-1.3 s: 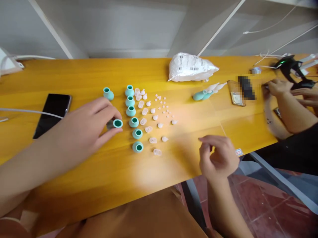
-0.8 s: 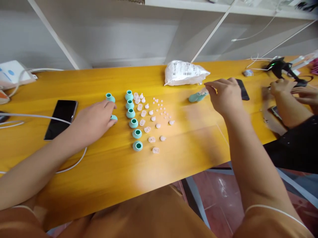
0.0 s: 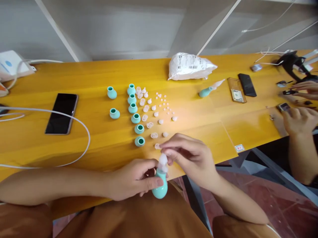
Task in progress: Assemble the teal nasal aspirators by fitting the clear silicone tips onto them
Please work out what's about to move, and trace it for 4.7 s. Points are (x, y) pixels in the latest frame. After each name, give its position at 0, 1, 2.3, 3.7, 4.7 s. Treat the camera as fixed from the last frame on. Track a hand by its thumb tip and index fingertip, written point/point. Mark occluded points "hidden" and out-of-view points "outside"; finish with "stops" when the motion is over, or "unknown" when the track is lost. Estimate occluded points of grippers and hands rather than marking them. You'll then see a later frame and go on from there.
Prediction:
teal aspirator bulb: (160, 186) (153, 172) (144, 173) (142, 167) (139, 161)
clear silicone tip: (163, 160) (154, 151) (161, 167) (155, 175) (153, 165)
clear plastic collar: (162, 169) (152, 155) (152, 166) (150, 164) (145, 153)
left hand: (167, 181)/(163, 179) (162, 168)/(155, 174) (152, 181)/(151, 179) (156, 184)/(153, 170) (155, 170)/(147, 163)
right hand: (167, 154)/(162, 150) (161, 163)/(157, 160) (159, 158)/(168, 172) (172, 161)/(172, 162) (156, 180)/(153, 169)

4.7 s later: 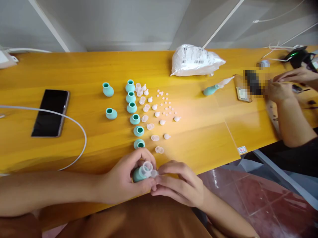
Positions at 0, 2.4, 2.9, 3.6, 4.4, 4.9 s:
teal aspirator bulb: (139, 174) hidden hidden (114, 135) stops
teal aspirator bulb: (210, 91) (210, 91) (210, 91) (148, 194) (149, 193) (141, 192)
clear silicone tip: (155, 174) (178, 128) stops
clear plastic collar: (147, 168) (181, 135) stops
clear silicone tip: (227, 81) (227, 81) (227, 81) (161, 182) (148, 173) (148, 165)
clear plastic collar: (220, 85) (220, 85) (220, 85) (155, 188) (148, 182) (146, 174)
right hand: (157, 190)/(155, 179) (180, 135)/(188, 145) unknown

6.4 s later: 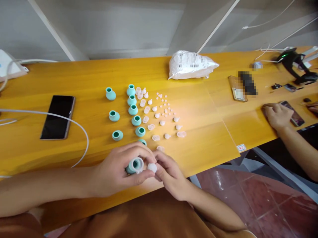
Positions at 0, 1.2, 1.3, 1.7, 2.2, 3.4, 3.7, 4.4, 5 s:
teal aspirator bulb: (132, 167) (134, 161) (134, 159) (138, 163) (142, 166) (148, 179) (147, 188) (94, 113) (109, 108)
clear silicone tip: (152, 168) (151, 164) (151, 164) (152, 169) hidden (183, 119) stops
clear plastic collar: (138, 165) (136, 150) (135, 147) (142, 153) (147, 161) (162, 180) (206, 161) (190, 131) (190, 131)
left hand: (154, 170)/(153, 165) (155, 167)/(143, 163) (154, 166)/(142, 163) (158, 171)/(145, 170) (150, 168)/(147, 167) (154, 185)/(148, 182) (154, 205)/(153, 189) (93, 112)/(92, 111) (110, 110)/(108, 106)
right hand: (151, 166)/(149, 165) (172, 117)/(168, 114) (171, 128)/(167, 126) (154, 179)/(150, 161) unknown

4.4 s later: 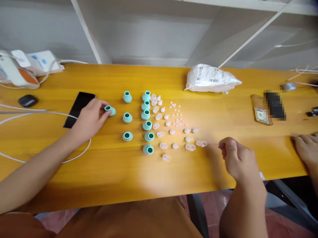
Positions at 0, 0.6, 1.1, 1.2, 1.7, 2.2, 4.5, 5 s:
teal aspirator bulb: (110, 111) (124, 108) stops
left hand: (109, 110)/(108, 109) (124, 110)/(123, 106) (104, 118)/(104, 112) (84, 125)/(81, 119) (72, 94)/(69, 99) (115, 98)/(113, 99) (34, 78)/(17, 73) unknown
right hand: (224, 139)/(218, 149) (222, 140)/(217, 149) (246, 145)/(237, 148) (243, 146)/(236, 144) (226, 94)/(218, 93) (194, 97)/(193, 101) unknown

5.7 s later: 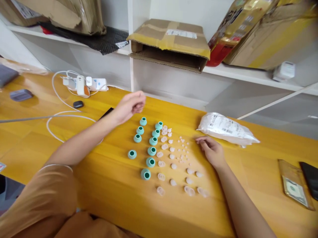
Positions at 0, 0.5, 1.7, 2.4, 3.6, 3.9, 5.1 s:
clear silicone tip: (172, 149) (172, 149) (172, 149) (172, 149) (172, 149) (172, 149) (165, 126)
left hand: (139, 90)/(134, 103) (132, 114)/(130, 110) (94, 58)/(91, 74) (102, 88)/(100, 88) (143, 112)/(141, 110) (144, 109)/(140, 110) (172, 127)/(170, 126)
right hand: (198, 139)/(196, 140) (202, 139)/(198, 141) (195, 143)/(192, 142) (195, 142)/(191, 140) (192, 138)/(189, 137) (178, 148)/(175, 143) (187, 128)/(185, 131)

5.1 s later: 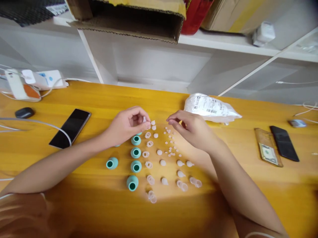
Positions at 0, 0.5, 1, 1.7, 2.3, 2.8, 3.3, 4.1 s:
clear silicone tip: (146, 121) (147, 119) (150, 118) (156, 124) (159, 134) (160, 137) (163, 140) (160, 140)
tiny clear cap: hidden (166, 127) (165, 127) (170, 126) (164, 138) (166, 141) hidden hidden
left hand: (151, 125)/(148, 124) (151, 120)/(142, 118) (153, 122)/(150, 117) (159, 129)/(154, 125) (165, 138)/(158, 134) (166, 144)/(155, 138) (167, 145)/(155, 142) (166, 143)/(155, 139)
right hand: (169, 120)/(167, 124) (169, 123)/(166, 128) (169, 125)/(163, 128) (170, 127)/(170, 128) (164, 142)/(163, 139) (169, 145)/(166, 143) (168, 147)/(160, 144) (170, 147)/(160, 139)

